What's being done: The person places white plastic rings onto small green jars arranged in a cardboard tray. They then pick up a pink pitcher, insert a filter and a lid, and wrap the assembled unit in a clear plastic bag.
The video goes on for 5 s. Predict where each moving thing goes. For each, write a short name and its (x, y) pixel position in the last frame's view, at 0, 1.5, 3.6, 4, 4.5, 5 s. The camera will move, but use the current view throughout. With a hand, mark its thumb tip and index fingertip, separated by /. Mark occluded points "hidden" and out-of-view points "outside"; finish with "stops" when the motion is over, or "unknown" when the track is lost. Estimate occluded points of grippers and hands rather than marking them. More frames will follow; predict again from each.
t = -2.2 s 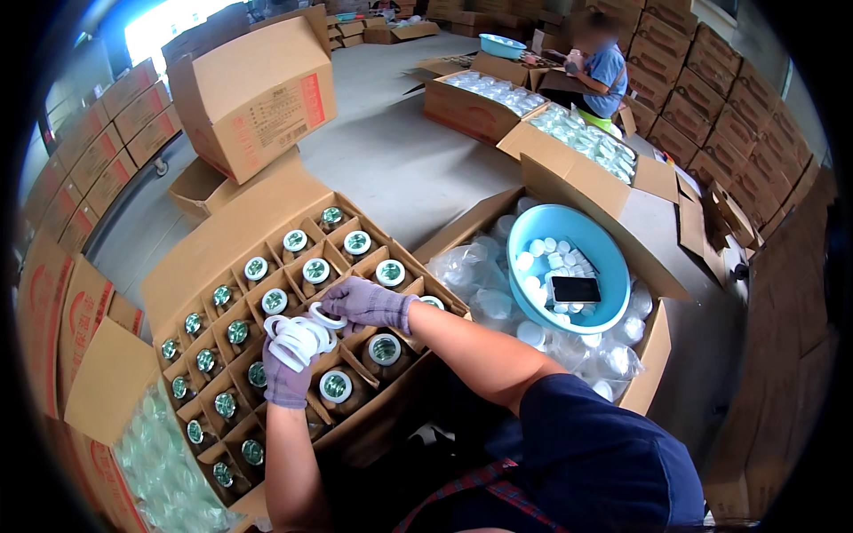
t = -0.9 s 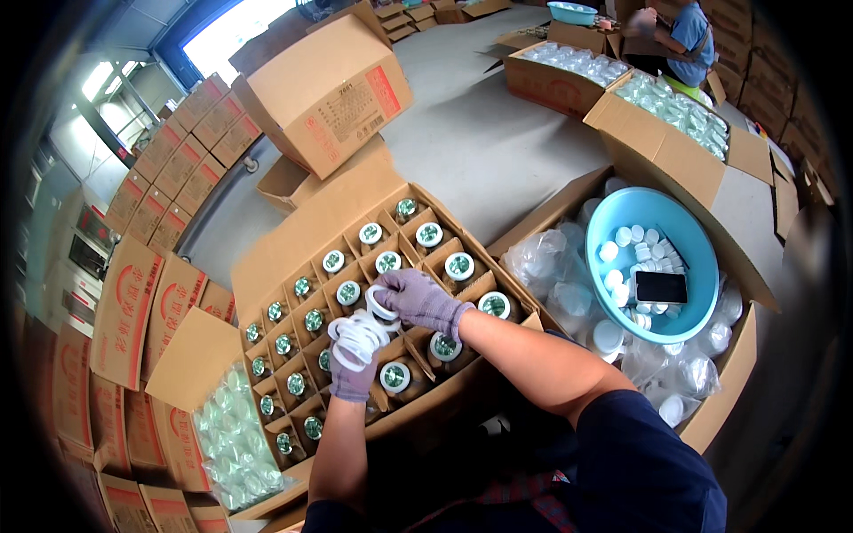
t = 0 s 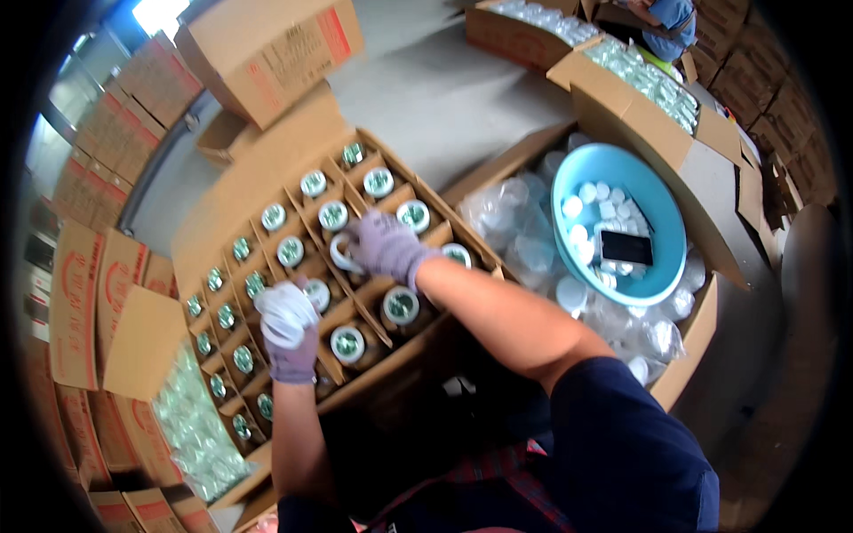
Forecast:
bunch of white plastic rings: (285, 313) (247, 312) (211, 329) stops
white plastic ring: hidden (251, 276) (247, 243) (235, 256) stops
white plastic ring: hidden hidden hidden (223, 288) (264, 281) (265, 281)
left hand: (305, 304)/(300, 289) (232, 312)/(233, 297) (202, 332)/(203, 326) (201, 333)/(198, 328) (198, 334)/(194, 332) (200, 331)/(191, 327)
right hand: (345, 246)/(347, 236) (249, 271)/(249, 269) (237, 252)/(234, 235) (214, 283)/(220, 285) (275, 288)/(270, 282) (274, 285)/(262, 270)

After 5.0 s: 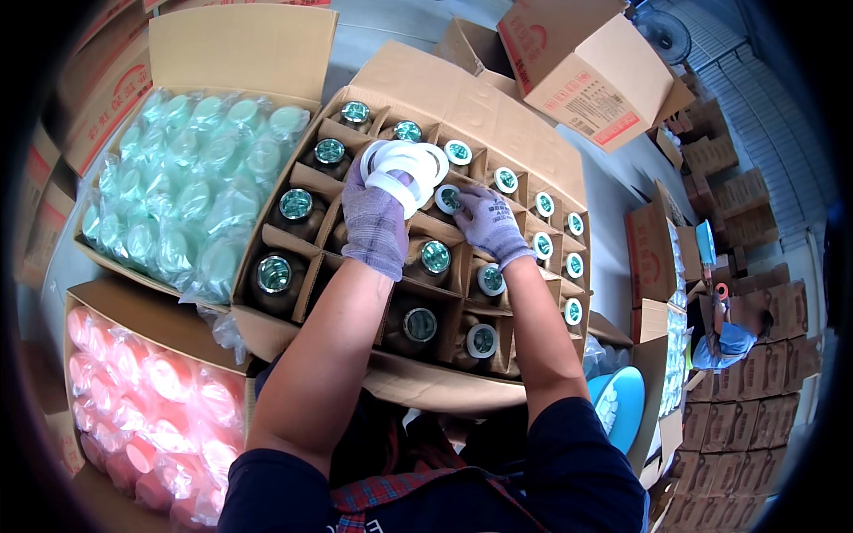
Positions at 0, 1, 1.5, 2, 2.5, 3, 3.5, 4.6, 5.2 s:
bunch of white plastic rings: (404, 171) (436, 187) (396, 189) (423, 210) (434, 257) (397, 208) (425, 208) (412, 241) (348, 174)
white plastic ring: hidden hidden (447, 256) (431, 250) (433, 252) stops
white plastic ring: hidden hidden hidden hidden (444, 243) (408, 318) (419, 319) stops
white plastic ring: hidden hidden hidden hidden hidden hidden hidden (428, 233) (369, 213)
left hand: (408, 164)/(390, 140) (413, 171)/(429, 158) (364, 172)/(376, 158) (414, 199)/(408, 174) (430, 216)/(459, 216) (398, 197)/(390, 172) (432, 199)/(422, 169) (410, 207)/(435, 205) (323, 156)/(334, 138)
right hand: (456, 214)/(457, 190) (534, 223)/(510, 218) (458, 238)/(454, 232) (445, 254)/(443, 234) (484, 239)/(469, 241) (412, 303)/(407, 295) (436, 316)/(428, 293) (450, 241)/(432, 233) (380, 232)/(374, 218)

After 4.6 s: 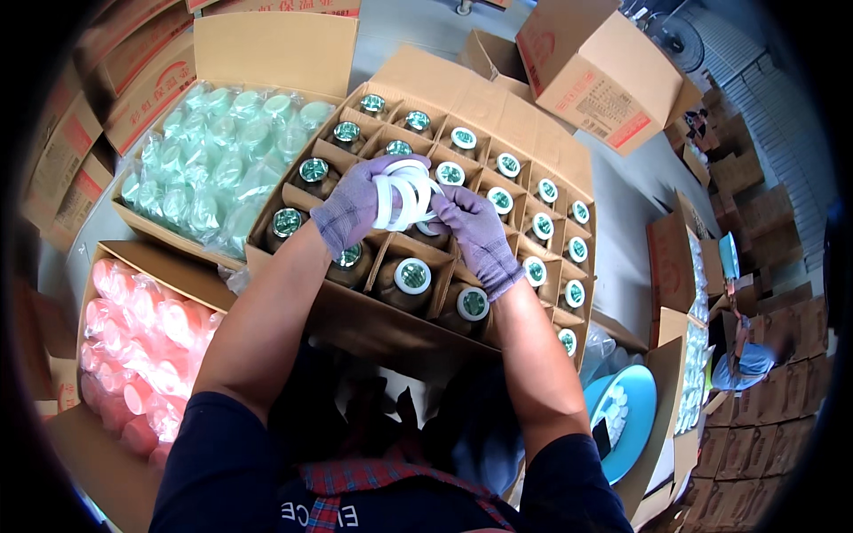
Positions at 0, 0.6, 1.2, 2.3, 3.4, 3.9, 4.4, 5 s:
bunch of white plastic rings: (403, 195) (353, 139) (367, 170) (345, 140) (277, 130) (305, 141) (287, 136) (301, 141)
white plastic ring: (421, 195) (377, 188) (376, 198) stops
left hand: (401, 164)/(424, 164) (332, 123)/(343, 112) (361, 149)/(372, 136) (331, 141)/(340, 111) (267, 138)/(266, 107) (290, 151)/(299, 123) (274, 146)/(279, 117) (287, 146)/(295, 119)
right hand: (435, 194)/(423, 191) (384, 201)/(380, 189) (390, 175)/(388, 155) (359, 271)/(340, 244) (308, 242)/(298, 227) (314, 175)/(306, 173) (330, 158)/(333, 153) (327, 183)/(328, 165)

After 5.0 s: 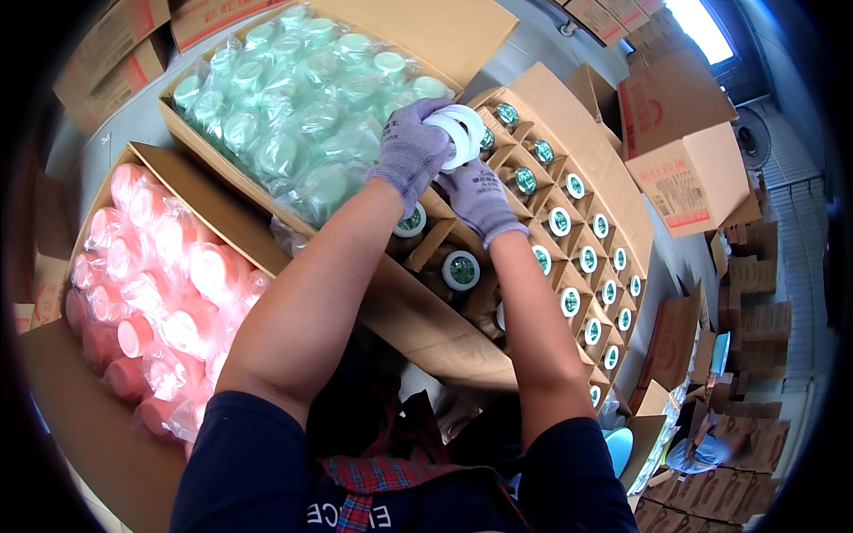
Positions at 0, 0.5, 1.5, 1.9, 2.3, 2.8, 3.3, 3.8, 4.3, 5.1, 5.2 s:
bunch of white plastic rings: (456, 135) (452, 141) (430, 138) (438, 134) (457, 152) (477, 159) (482, 166) (469, 166) (479, 171) (477, 162) (476, 165)
white plastic ring: hidden (517, 138) (475, 131) stops
white plastic ring: hidden hidden hidden hidden (538, 156) (524, 178) stops
white plastic ring: hidden hidden hidden hidden hidden hidden hidden (523, 158) (543, 152) (545, 145) (545, 145)
left hand: (441, 134)/(454, 105) (443, 138)/(457, 114) (426, 135)/(430, 113) (427, 134)/(432, 112) (449, 148)/(453, 129) (477, 150)/(478, 147) (475, 159)/(482, 141) (477, 165)/(482, 148) (476, 163)/(477, 157) (468, 152)/(474, 137) (466, 153)/(472, 137)
right hand: (446, 180)/(450, 161) (515, 137)/(508, 138) (476, 143)/(476, 133) (484, 124)/(488, 108) (542, 153)/(540, 153) (524, 194)/(524, 179) (525, 195)/(527, 178) (540, 156)/(532, 155) (549, 146)/(553, 144) (515, 143)/(510, 148) (495, 160)/(487, 160)

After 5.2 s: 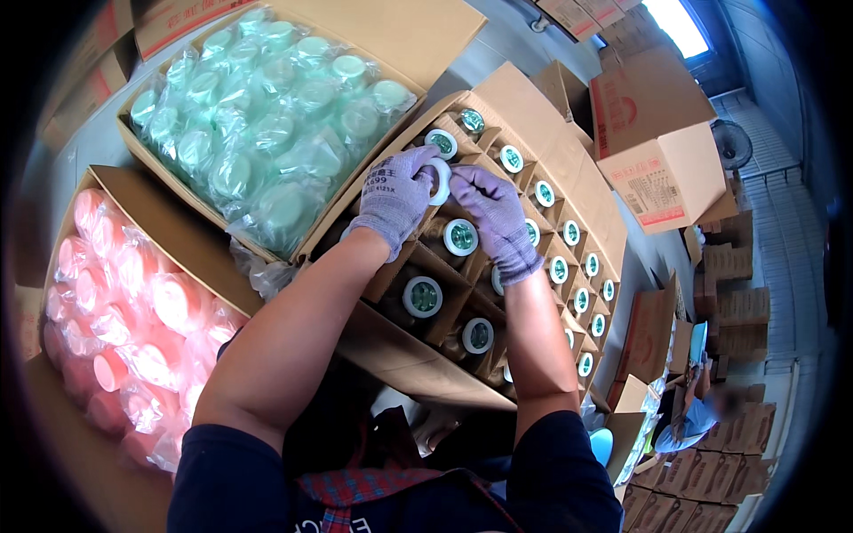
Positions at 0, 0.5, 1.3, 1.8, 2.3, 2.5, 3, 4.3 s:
bunch of white plastic rings: (437, 181) (457, 168) (460, 182) (465, 184) (471, 182) (434, 157) (431, 209) (422, 220)
white plastic ring: hidden hidden hidden hidden (486, 176) (491, 168) (479, 116) (493, 112)
left hand: (426, 168)/(433, 151) (460, 173)/(455, 170) (463, 171)/(459, 183) (465, 171)/(469, 177) (458, 164)/(464, 172) (429, 148)/(430, 153) (430, 196)/(427, 181) (419, 203)/(424, 192)
right hand: (458, 178)/(448, 176) (469, 195)/(468, 186) (467, 187)/(466, 185) (469, 187)/(468, 190) (487, 184)/(487, 191) (500, 175)/(502, 177) (486, 116)/(482, 113) (456, 110)/(455, 101)

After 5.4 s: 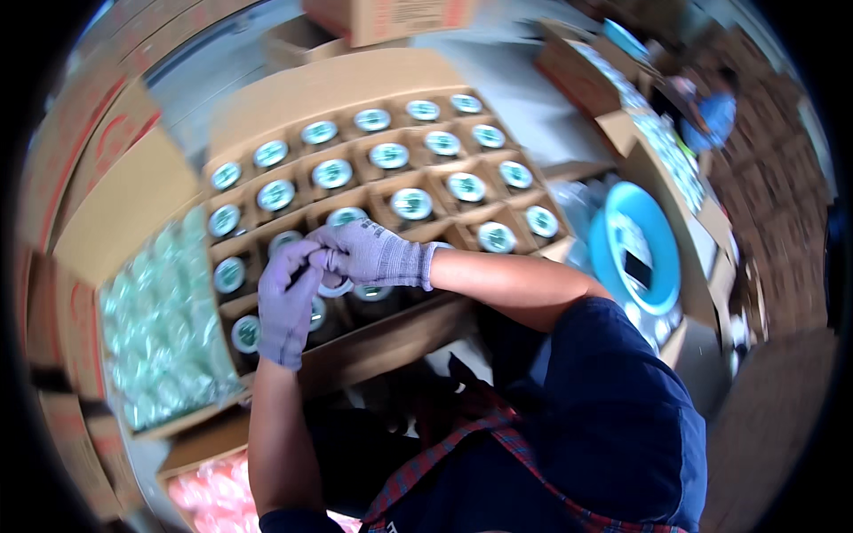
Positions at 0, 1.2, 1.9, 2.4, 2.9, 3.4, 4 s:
bunch of white plastic rings: (333, 280) outside hidden hidden hidden hidden hidden
light blue basin with white caps and phone: (636, 249) (636, 249) (636, 249) (636, 249) (604, 243) (597, 222) (430, 177)
left hand: (310, 270)/(311, 254) outside outside (421, 448)/(394, 432) (456, 423)/(448, 411) (466, 427)/(457, 414) (482, 427)/(474, 418)
right hand: (309, 268)/(300, 258) (426, 226)/(416, 216) (539, 309)/(531, 295) (635, 313)/(639, 299) (611, 296)/(603, 290) (633, 300)/(621, 292) (539, 251)/(521, 244)

